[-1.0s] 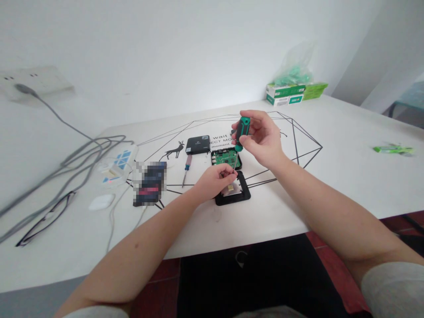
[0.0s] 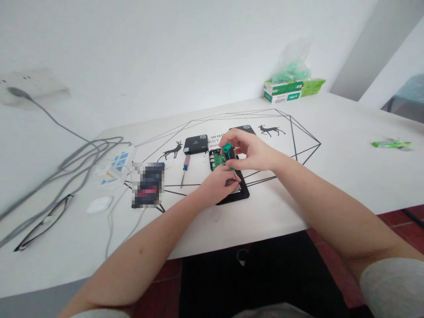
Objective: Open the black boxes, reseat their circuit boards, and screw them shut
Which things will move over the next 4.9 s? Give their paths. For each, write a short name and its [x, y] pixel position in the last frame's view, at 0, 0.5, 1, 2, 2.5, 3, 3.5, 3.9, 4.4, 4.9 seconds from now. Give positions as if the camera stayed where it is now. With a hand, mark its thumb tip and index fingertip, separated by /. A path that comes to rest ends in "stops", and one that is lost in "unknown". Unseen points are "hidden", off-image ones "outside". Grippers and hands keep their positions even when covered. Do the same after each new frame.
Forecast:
green and black screwdriver: [229, 155] [232, 158] [234, 149] [234, 155] [233, 155] [240, 149] [232, 147] [238, 150] [235, 149] [235, 154]
left hand: [235, 183]/[239, 185] [228, 175]/[233, 177] [207, 169]/[204, 164] [208, 169]/[204, 161] [207, 169]/[204, 161] [207, 169]/[203, 160] [207, 168]/[204, 166] [203, 164]/[202, 168] stops
right hand: [229, 164]/[220, 150] [225, 151]/[213, 147] [219, 152]/[223, 142] [232, 141]/[233, 140] [231, 142]/[228, 144] [221, 150]/[234, 141] [227, 145]/[230, 141] [220, 151]/[233, 143] [226, 147]/[231, 146] [234, 144]/[231, 144]

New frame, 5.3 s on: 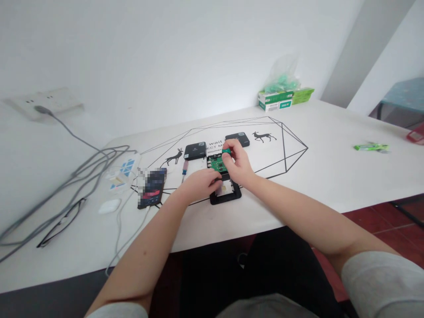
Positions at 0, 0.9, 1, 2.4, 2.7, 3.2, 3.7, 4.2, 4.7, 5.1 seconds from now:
green and black screwdriver: [227, 155] [251, 148] [250, 150] [245, 155] stops
black box cover with label: [227, 190] [222, 178] [208, 169] [218, 165] [218, 169] [218, 169] [217, 170] [216, 169] [213, 167] [212, 167]
black box with green circuit board: [219, 164] [219, 164] [219, 164] [219, 164] [216, 177] [215, 177] [214, 178] [214, 178] [211, 171] [210, 173]
left hand: [220, 181]/[220, 184] [225, 182]/[223, 176] [214, 166]/[212, 162] [207, 166]/[202, 159] [209, 163]/[204, 162] [211, 163]/[206, 162] [212, 163]/[206, 163] [213, 165]/[208, 163] [216, 165]/[211, 161] [216, 166]/[211, 161]
right hand: [225, 154]/[224, 150] [251, 153]/[249, 150] [250, 154]/[249, 149] [228, 176]/[221, 158] [228, 181]/[220, 164] [225, 183]/[221, 164] [224, 181]/[220, 163] [226, 184]/[216, 159] [219, 166]/[220, 143] [219, 158]/[223, 159]

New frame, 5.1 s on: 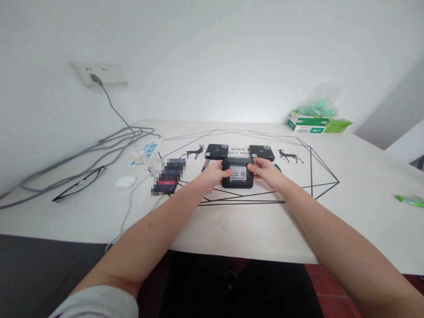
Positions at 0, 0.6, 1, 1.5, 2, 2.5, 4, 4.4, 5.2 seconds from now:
black box with green circuit board: [238, 178] [239, 178] [240, 178] [245, 184] [245, 185] [245, 185] [239, 188] stops
left hand: [238, 172]/[233, 165] [239, 172]/[234, 165] [240, 173]/[234, 166] [210, 160]/[214, 159] [220, 167]/[219, 170] [218, 166]/[220, 170] [222, 164]/[224, 166] [222, 164]/[224, 166] [246, 166]/[241, 172]
right hand: [246, 165]/[247, 166] [247, 165]/[250, 167] [248, 165]/[247, 166] [246, 168]/[251, 172] [244, 176]/[250, 173] [243, 177]/[250, 174] [241, 178]/[248, 177] [242, 179]/[249, 177] [242, 170]/[242, 169]

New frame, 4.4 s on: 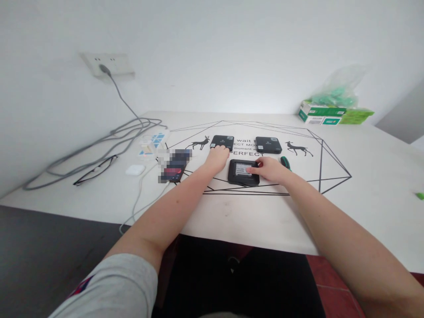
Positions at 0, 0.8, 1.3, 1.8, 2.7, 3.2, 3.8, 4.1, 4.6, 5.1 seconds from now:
green and black screwdriver: [286, 163] [286, 163] [286, 163] [286, 163] [286, 163] [286, 163] [286, 163] [291, 169] [286, 138] [276, 141]
black box cover with label: [243, 171] [243, 171] [243, 171] [243, 171] [243, 171] [243, 171] [248, 171] [254, 171] stops
black box with green circuit board: [243, 179] [243, 179] [243, 179] [243, 179] [243, 179] [243, 179] [248, 180] [254, 179] stops
left hand: [227, 155]/[229, 158] [250, 157]/[245, 164] [224, 149]/[229, 150] [225, 155]/[226, 159] [239, 170]/[236, 174] [234, 171]/[235, 173] [240, 187]/[241, 160] [241, 187]/[242, 161] [248, 189]/[246, 160] [248, 189]/[246, 159]
right hand: [245, 170]/[253, 169] [245, 161]/[246, 160] [256, 162]/[253, 159] [257, 164]/[253, 167] [256, 163]/[253, 165] [252, 163]/[250, 165] [257, 192]/[247, 158] [271, 158]/[276, 151] [279, 138]/[283, 121] [269, 145]/[271, 129]

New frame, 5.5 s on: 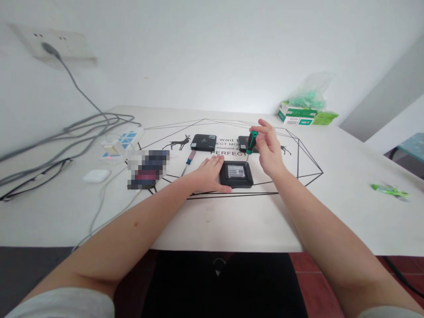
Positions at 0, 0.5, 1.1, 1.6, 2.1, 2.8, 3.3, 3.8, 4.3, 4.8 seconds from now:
green and black screwdriver: [252, 143] [252, 143] [256, 143] [254, 142] [252, 145] [251, 144] [253, 144] [245, 149] [241, 152] [242, 157]
right hand: [258, 135]/[251, 128] [259, 132]/[253, 132] [244, 139]/[257, 127] [246, 138]/[253, 132] [251, 139]/[255, 132] [247, 139]/[252, 133] [255, 138]/[254, 133] [246, 145]/[251, 136] [237, 152]/[243, 141] [228, 161]/[241, 147]

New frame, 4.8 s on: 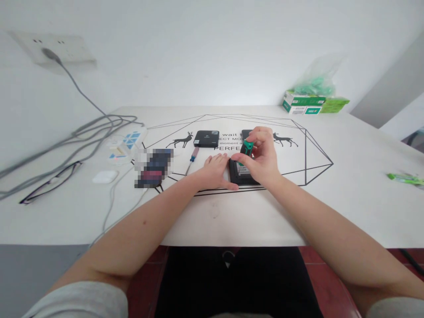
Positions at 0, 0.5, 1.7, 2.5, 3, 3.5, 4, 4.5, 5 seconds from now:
green and black screwdriver: [246, 151] [247, 151] [245, 151] [239, 152] [243, 152] [238, 153] [244, 153] [242, 152] [252, 138]
left hand: [240, 188]/[233, 156] [240, 189]/[231, 155] [239, 188]/[233, 154] [239, 189]/[232, 159] [239, 189]/[232, 155] [239, 189]/[233, 157] [240, 189]/[233, 154] [239, 189]/[234, 155] [242, 197]/[234, 160]
right hand: [231, 156]/[244, 142] [241, 148]/[247, 139] [235, 156]/[242, 140] [247, 146]/[235, 140] [238, 153]/[242, 142] [237, 155]/[235, 142] [237, 154]/[245, 143] [236, 153]/[238, 141] [251, 138]/[253, 122]

